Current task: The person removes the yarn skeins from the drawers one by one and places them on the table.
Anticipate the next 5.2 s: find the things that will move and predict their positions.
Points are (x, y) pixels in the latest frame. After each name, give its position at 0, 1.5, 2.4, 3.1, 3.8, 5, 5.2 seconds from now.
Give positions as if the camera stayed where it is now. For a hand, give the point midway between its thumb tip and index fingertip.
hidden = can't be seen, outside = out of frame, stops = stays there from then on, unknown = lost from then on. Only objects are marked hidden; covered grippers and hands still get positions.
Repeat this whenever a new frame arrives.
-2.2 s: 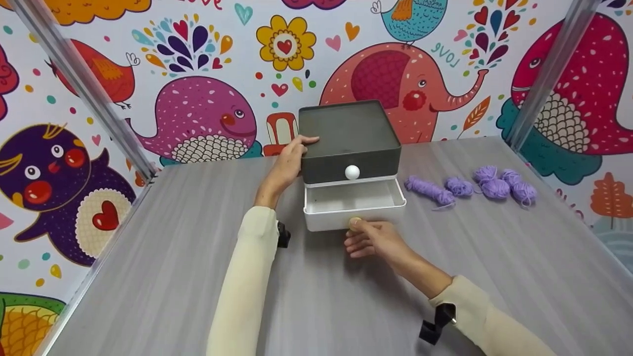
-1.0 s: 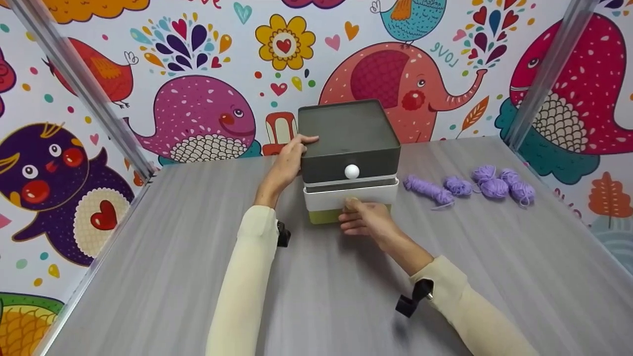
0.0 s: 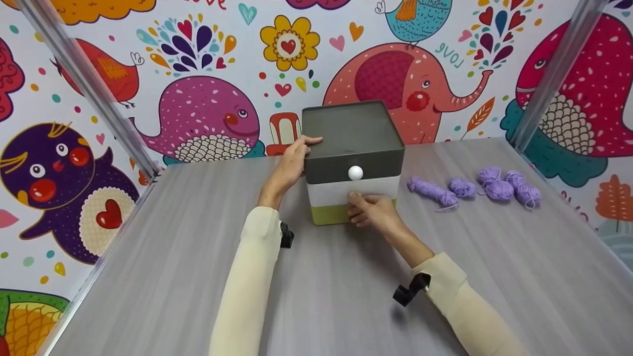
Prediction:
green drawer with dark knob: (351, 214) (351, 214) (353, 214) (354, 216) (354, 219) (356, 234) (358, 236)
right hand: (350, 205) (356, 223) (352, 222) (350, 227) (350, 234) (352, 268) (352, 272)

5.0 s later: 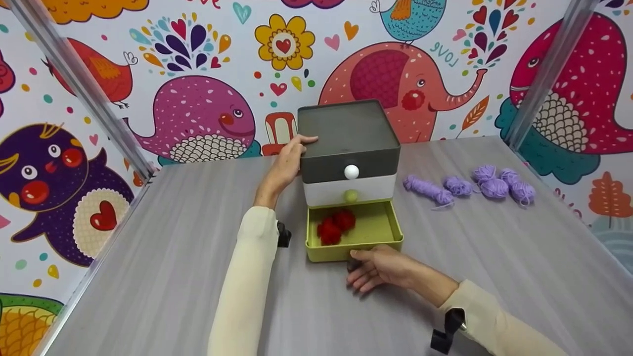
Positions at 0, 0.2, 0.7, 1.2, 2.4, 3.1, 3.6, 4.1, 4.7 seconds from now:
round red yarn skein: (344, 221) (344, 221) (344, 221) (344, 221) (344, 221) (344, 221) (350, 239) stops
right hand: (349, 267) (349, 271) (349, 282) (352, 291) (356, 284) (343, 247) (339, 242) (340, 243) (346, 245)

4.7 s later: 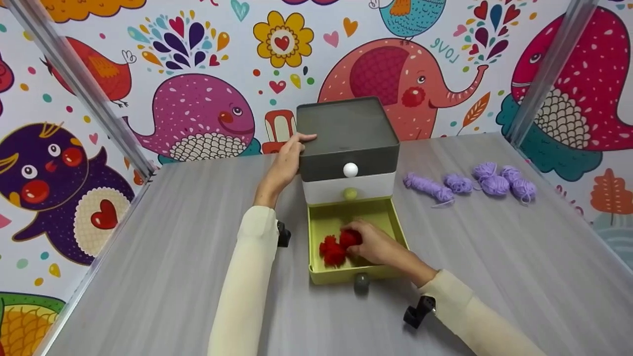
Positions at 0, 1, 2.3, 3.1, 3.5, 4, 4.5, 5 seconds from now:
round red yarn skein: (351, 238) (370, 211) (432, 196) (438, 207) (436, 210) (430, 213) stops
right hand: (345, 243) (362, 217) (426, 201) (432, 213) (431, 214) (431, 211) (428, 209) (411, 208)

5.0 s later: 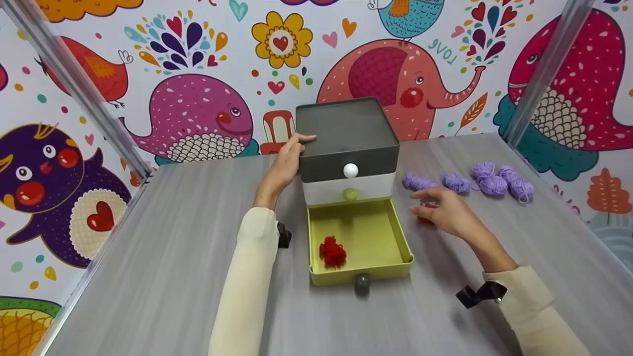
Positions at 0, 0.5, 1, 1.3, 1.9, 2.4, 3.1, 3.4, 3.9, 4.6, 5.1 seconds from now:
fluffy red yarn skein: (332, 252) (332, 252) (332, 252) (332, 252) (331, 252) (331, 251) (331, 249) (331, 250) (330, 249) (348, 217) (370, 206)
right hand: (411, 209) (390, 222) (366, 234) (352, 241) (332, 253) (326, 256) (325, 254) (326, 254) (326, 253) (342, 220) (365, 208)

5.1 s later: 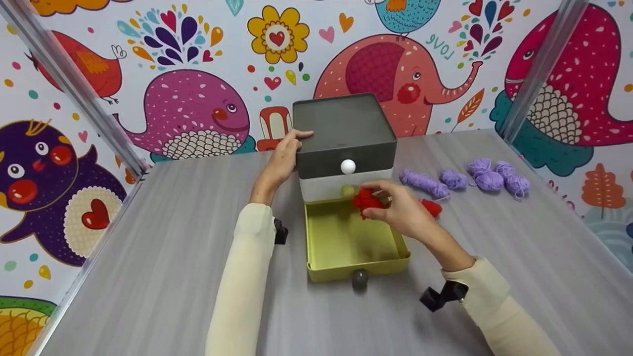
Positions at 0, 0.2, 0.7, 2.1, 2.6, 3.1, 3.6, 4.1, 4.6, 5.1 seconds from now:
fluffy red yarn skein: (368, 202) (381, 196) (424, 181) (461, 196) (459, 204) stops
right hand: (363, 204) (376, 198) (420, 182) (460, 197) (457, 204) (460, 203) (470, 198) (454, 187) (424, 196) (392, 224)

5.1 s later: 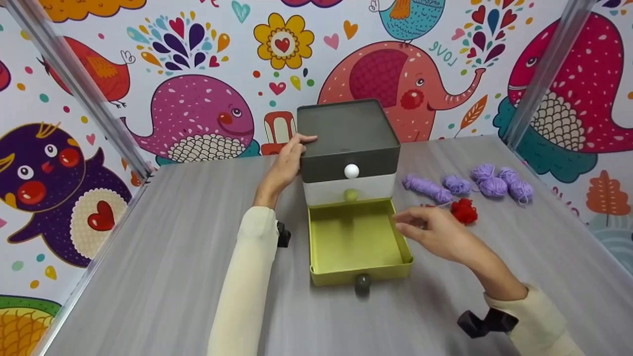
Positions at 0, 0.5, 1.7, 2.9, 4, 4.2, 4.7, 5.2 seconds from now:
green drawer with dark knob: (359, 244) (359, 244) (359, 244) (357, 239) (352, 223) (352, 221) (351, 217) (350, 213)
right hand: (395, 228) (380, 259) (362, 296) (355, 279) (348, 247) (348, 243) (346, 233) (346, 227)

